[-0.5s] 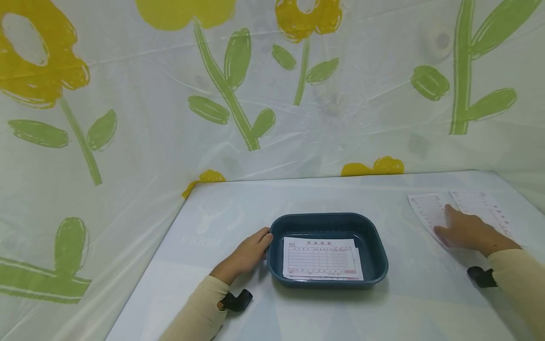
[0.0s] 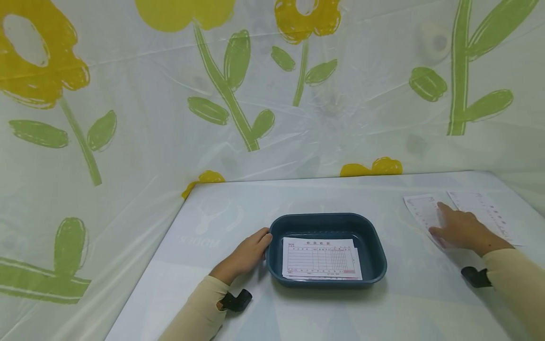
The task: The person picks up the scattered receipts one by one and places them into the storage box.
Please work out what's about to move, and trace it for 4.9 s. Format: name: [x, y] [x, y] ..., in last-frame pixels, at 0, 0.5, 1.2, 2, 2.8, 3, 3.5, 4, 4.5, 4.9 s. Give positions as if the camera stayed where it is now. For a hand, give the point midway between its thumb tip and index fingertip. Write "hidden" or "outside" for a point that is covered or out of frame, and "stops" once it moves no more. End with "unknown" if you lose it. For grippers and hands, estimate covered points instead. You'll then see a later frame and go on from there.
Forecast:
white paper receipt with red print: [435, 220] [430, 222] [422, 225] [410, 217] [393, 209] [387, 206] [364, 213] [348, 224] [334, 229] [326, 234]

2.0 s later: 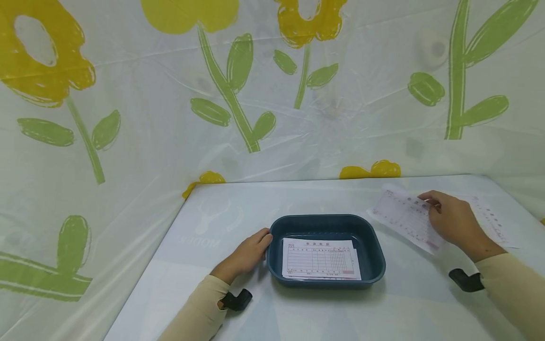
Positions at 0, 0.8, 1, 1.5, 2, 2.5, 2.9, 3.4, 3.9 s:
white paper receipt with red print: [409, 219] [392, 210] [386, 207] [364, 214] [348, 225] [335, 229] [327, 235] [320, 240] [324, 253]
right hand: [426, 205] [406, 192] [402, 191] [381, 200] [364, 208] [349, 213] [339, 218] [329, 224] [326, 233]

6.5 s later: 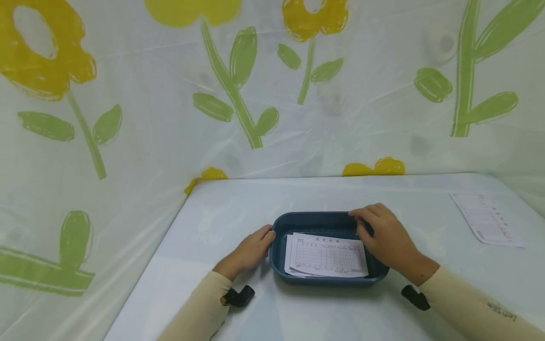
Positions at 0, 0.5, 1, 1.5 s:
right hand: [354, 221] [393, 213] [418, 205] [437, 204]

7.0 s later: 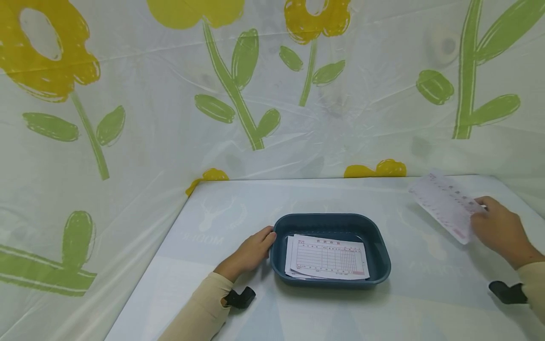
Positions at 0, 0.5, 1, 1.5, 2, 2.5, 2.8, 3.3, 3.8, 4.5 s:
white paper receipt with red print: [446, 206] [429, 204] [415, 203] [403, 203] [393, 206] [381, 206] [373, 207] [359, 212] [345, 222] hidden
right hand: [483, 210] [460, 206] [444, 203] [433, 203] [421, 203] [408, 202] [400, 202] [384, 205] [367, 214] unknown

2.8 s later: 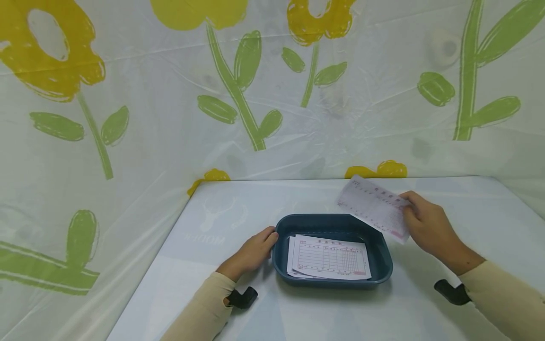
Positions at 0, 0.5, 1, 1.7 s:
white paper receipt with red print: [375, 207] [361, 212] [347, 222] hidden
right hand: [401, 203] [386, 206] [369, 214] unknown

